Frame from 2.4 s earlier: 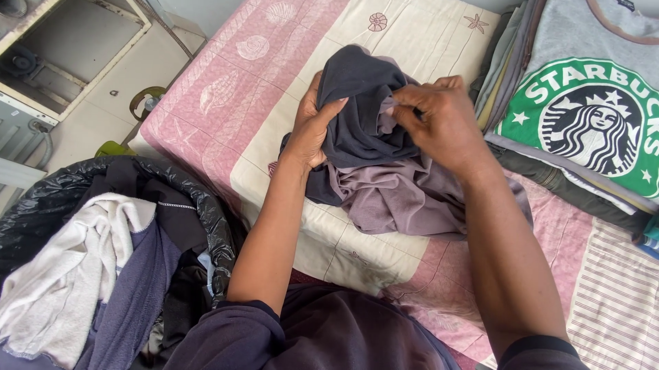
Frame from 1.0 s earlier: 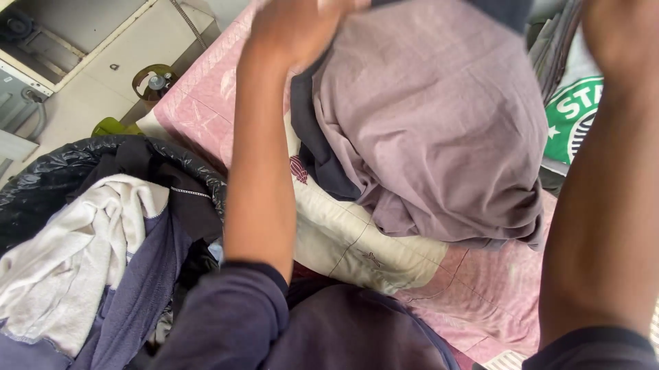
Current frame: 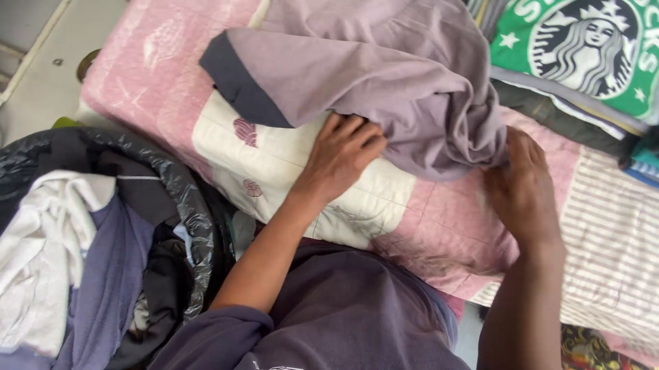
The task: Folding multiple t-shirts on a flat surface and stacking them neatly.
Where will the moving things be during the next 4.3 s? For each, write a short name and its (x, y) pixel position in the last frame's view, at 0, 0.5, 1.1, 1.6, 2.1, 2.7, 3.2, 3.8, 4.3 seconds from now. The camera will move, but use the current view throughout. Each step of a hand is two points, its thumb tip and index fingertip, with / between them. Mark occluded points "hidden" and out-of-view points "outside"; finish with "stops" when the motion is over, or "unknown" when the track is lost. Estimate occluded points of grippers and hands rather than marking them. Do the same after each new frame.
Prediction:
mauve t-shirt with dark sleeves: (376, 82) (397, 89) (374, 91) (433, 90) (395, 91) (368, 99) (414, 87) (366, 116) (374, 116)
left hand: (377, 143)/(380, 143) (384, 220)/(378, 172) (436, 146)/(483, 127) (270, 102)/(294, 84) (209, 99)/(235, 73) (351, 149)/(347, 114) (354, 98)/(349, 108) (438, 221)/(434, 199) (468, 187)/(465, 171)
right hand: (490, 167)/(495, 133) (613, 56)/(634, 31) (386, 194)/(405, 157) (619, 71)/(616, 53) (553, 140)/(555, 111) (500, 180)/(557, 117) outside/(657, 66) (479, 200)/(494, 160) (486, 199)/(494, 199)

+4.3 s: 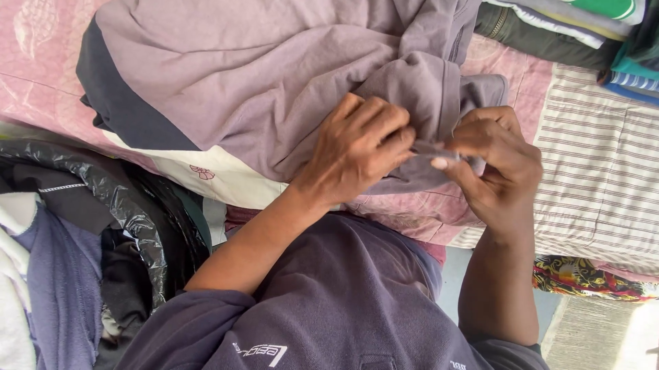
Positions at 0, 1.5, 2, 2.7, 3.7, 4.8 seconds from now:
mauve t-shirt with dark sleeves: (293, 77) (348, 34) (347, 35) (340, 27) (335, 46) (325, 55)
left hand: (417, 144)/(410, 127) outside outside outside outside unknown
right hand: (435, 157)/(445, 155) outside outside outside outside outside

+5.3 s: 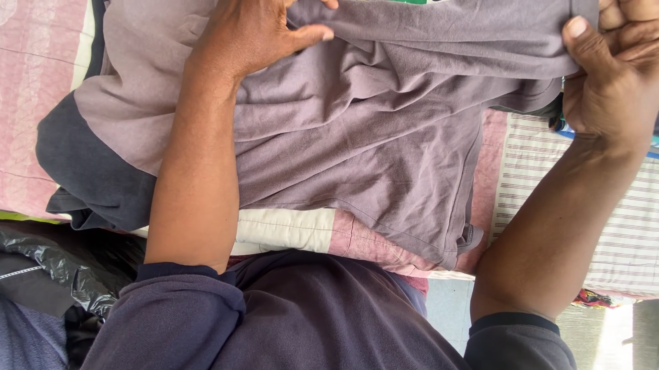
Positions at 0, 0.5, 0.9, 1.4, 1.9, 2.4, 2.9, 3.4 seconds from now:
mauve t-shirt with dark sleeves: (293, 113) (292, 104) (286, 106) (278, 120) (270, 123) (273, 124) (275, 124) (272, 120)
right hand: (566, 19)/outside outside/(604, 2) (580, 45)/outside (490, 80)/(488, 52) (476, 122)/(473, 115) (441, 126)/(436, 118) (403, 163)/(391, 156) (402, 118)/(396, 91)

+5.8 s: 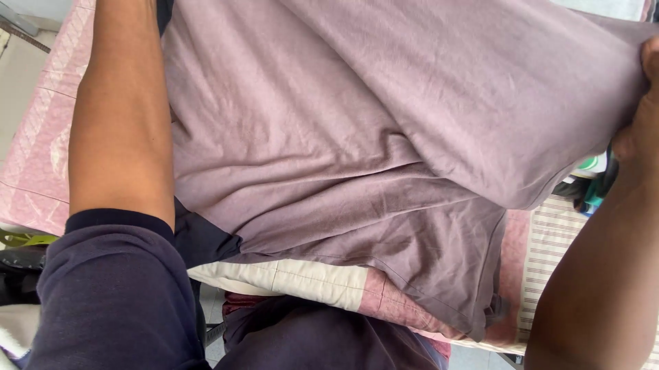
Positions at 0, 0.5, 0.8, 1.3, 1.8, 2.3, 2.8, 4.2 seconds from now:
mauve t-shirt with dark sleeves: (355, 128) (367, 128) (340, 143) (330, 194) (336, 202) (347, 231) (328, 218) (336, 241)
right hand: (652, 37)/(650, 27) (616, 41)/(612, 26) (559, 102)/(582, 108) (480, 263)/(486, 271) (473, 265)/(479, 267) (607, 279)/(593, 250) (492, 298)/(497, 275) (500, 324)/(503, 312)

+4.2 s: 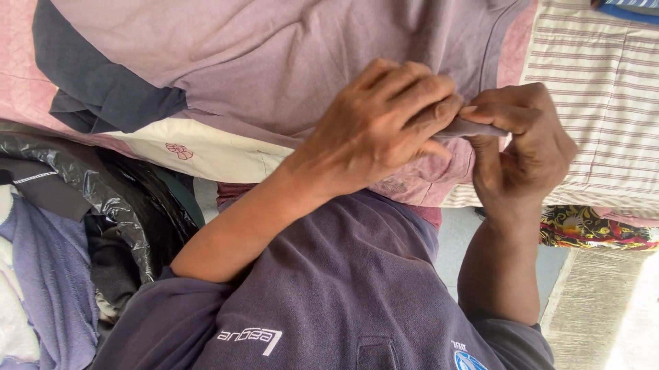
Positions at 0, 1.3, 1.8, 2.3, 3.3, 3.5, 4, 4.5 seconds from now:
mauve t-shirt with dark sleeves: (273, 51) outside outside (306, 2) (328, 11) outside outside (289, 25)
left hand: (447, 150)/(450, 95) (395, 247)/(428, 213) (490, 173)/(486, 184) (530, 138)/(516, 133) (541, 110)/(514, 107) (534, 120)/(537, 87) (455, 153)/(444, 102) (114, 116)/(105, 100)

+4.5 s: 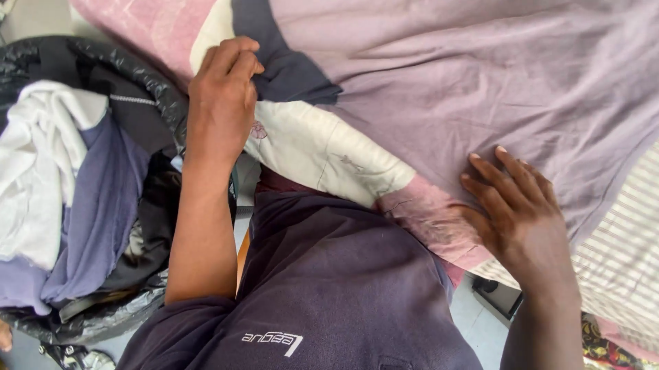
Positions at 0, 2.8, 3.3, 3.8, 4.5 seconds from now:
mauve t-shirt with dark sleeves: (453, 72) (313, 25) (320, 32) (334, 46) (417, 83)
left hand: (247, 82)/(253, 67) (202, 39)/(199, 49) (187, 65)/(183, 68) (249, 84)/(233, 81) (284, 101)/(280, 119)

